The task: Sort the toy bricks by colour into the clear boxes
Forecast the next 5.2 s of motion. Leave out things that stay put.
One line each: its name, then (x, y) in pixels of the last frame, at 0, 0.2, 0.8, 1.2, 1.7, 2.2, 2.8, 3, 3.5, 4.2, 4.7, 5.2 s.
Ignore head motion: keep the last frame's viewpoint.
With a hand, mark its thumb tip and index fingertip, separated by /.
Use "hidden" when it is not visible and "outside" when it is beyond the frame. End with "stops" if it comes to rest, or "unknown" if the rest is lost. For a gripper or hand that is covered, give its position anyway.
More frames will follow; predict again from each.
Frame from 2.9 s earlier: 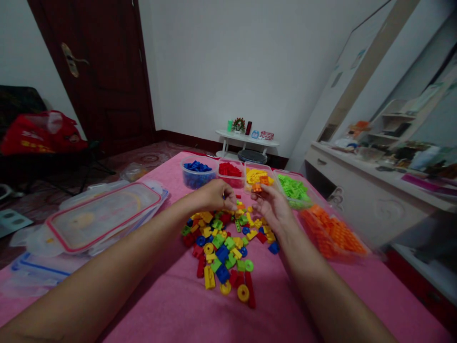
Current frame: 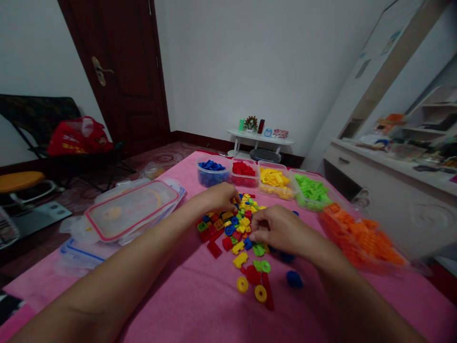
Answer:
flat red brick: (214, 250) (214, 250) (211, 251) (208, 252) (205, 254) (203, 265) (203, 265) (203, 265) (203, 265) (201, 260) hidden hidden
handful of red bricks: hidden hidden hidden hidden hidden hidden hidden hidden hidden (227, 179) (251, 203) (245, 158)
left hand: (234, 210)/(239, 205) (235, 212)/(238, 205) (227, 200)/(230, 199) (217, 210)/(223, 201) (240, 178)/(242, 175) (241, 183)/(238, 187) (232, 214)/(234, 209) (230, 214)/(232, 209) (250, 202)/(246, 199) (233, 169)/(236, 174) (257, 181)/(264, 195) (248, 148)/(252, 150)
right hand: (254, 235)/(257, 235) (230, 259)/(229, 250) (221, 261)/(213, 253) (208, 254)/(195, 247) (213, 264)/(209, 257) (251, 213)/(242, 208) (258, 223)/(253, 219) (260, 246)/(258, 246) (261, 254)/(257, 253) (196, 281)/(196, 265) (250, 203)/(245, 192) (304, 169)/(300, 170)

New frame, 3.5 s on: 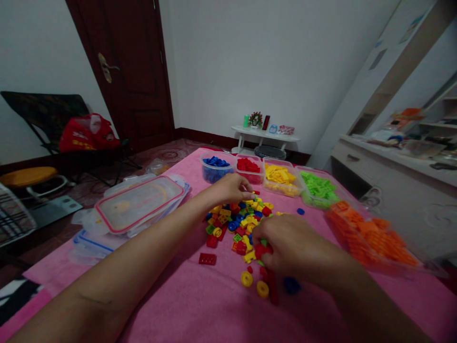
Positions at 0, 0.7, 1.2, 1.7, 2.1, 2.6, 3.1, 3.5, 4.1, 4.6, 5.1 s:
handful of red bricks: hidden (233, 175) (257, 199) (251, 155) hidden hidden hidden hidden hidden hidden hidden
handful of yellow bricks: hidden hidden hidden hidden hidden (288, 186) (292, 215) (289, 197) (293, 181) hidden hidden
left hand: (256, 198)/(251, 195) (239, 165)/(242, 170) (263, 177)/(270, 192) (254, 144)/(258, 146) (262, 173)/(259, 177) (240, 202)/(245, 197) (237, 206)/(245, 204) (250, 196)/(254, 192) (259, 185)/(262, 180) (250, 200)/(262, 192) (248, 199)/(253, 199)
right hand: (267, 251)/(262, 249) (202, 274)/(201, 259) (256, 199)/(252, 188) (314, 165)/(310, 165) (273, 201)/(264, 192) (291, 183)/(283, 182) (286, 219)/(291, 220) (288, 187)/(287, 195) (292, 165)/(290, 172) (275, 194)/(273, 193) (278, 210)/(276, 205)

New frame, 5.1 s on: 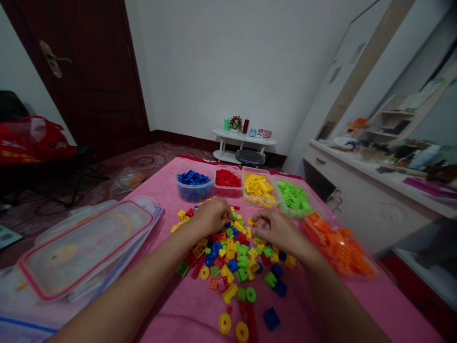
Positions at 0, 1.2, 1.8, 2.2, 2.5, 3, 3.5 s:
left hand: (226, 220)/(231, 220) (250, 212)/(256, 206) (243, 211)/(248, 210) (242, 210)/(247, 210) (246, 224)/(252, 224) (245, 282)/(261, 261) (242, 235)/(242, 232)
right hand: (256, 232)/(254, 226) (259, 206)/(255, 210) (292, 175)/(289, 183) (289, 171)/(285, 178) (279, 180)/(280, 186) (265, 255)/(258, 249) (261, 252)/(255, 250)

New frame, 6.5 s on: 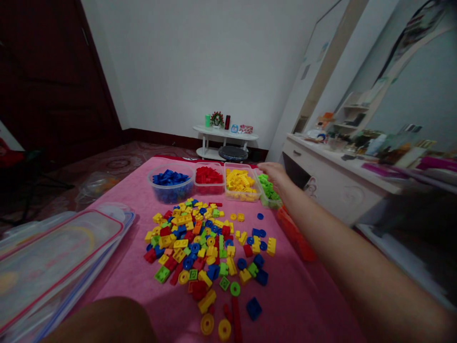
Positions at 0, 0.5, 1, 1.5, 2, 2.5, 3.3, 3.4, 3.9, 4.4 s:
handful of green bricks: hidden hidden hidden hidden hidden hidden (230, 211) (244, 220) (252, 202) hidden
right hand: (258, 165)/(257, 167) (235, 183)/(233, 181) (233, 184)/(233, 183) (232, 186)/(232, 185) (228, 189)/(230, 186) (242, 177)/(239, 175) unknown

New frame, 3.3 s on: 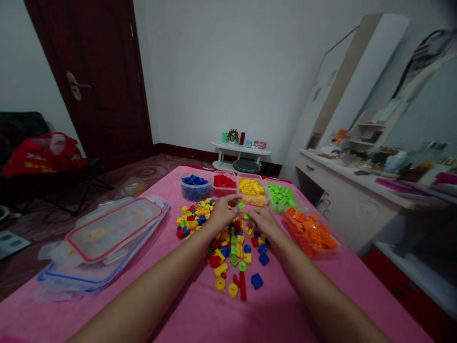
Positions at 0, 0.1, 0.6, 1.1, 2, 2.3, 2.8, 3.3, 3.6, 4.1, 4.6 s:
handful of green bricks: (241, 207) (252, 214) (259, 201) hidden hidden hidden hidden hidden hidden hidden hidden
handful of yellow bricks: hidden hidden hidden hidden hidden (226, 207) (232, 217) hidden hidden hidden hidden
left hand: (238, 209)/(242, 198) (238, 210)/(241, 197) (237, 212)/(244, 202) (232, 216)/(237, 210) (231, 220)/(236, 216) (235, 209)/(237, 204) (232, 201)/(239, 205) unknown

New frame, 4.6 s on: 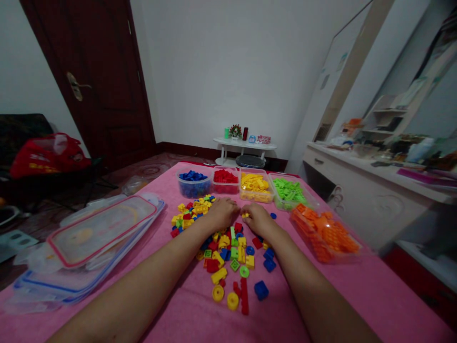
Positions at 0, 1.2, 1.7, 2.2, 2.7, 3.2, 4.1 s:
handful of yellow bricks: (246, 215) (242, 176) hidden hidden hidden hidden hidden
handful of yellow bricks: hidden hidden hidden hidden (257, 210) (244, 218) (249, 195)
left hand: (236, 214)/(239, 216) (248, 161)/(247, 163) (262, 237)/(275, 236) (265, 245)/(273, 239) (256, 209)/(259, 210) (251, 210)/(255, 210) (251, 184)/(258, 187)
right hand: (246, 219)/(241, 214) (284, 179)/(281, 178) (284, 246)/(278, 238) (280, 224)/(276, 219) (258, 199)/(259, 193) (279, 241)/(277, 234) (268, 186)/(268, 189)

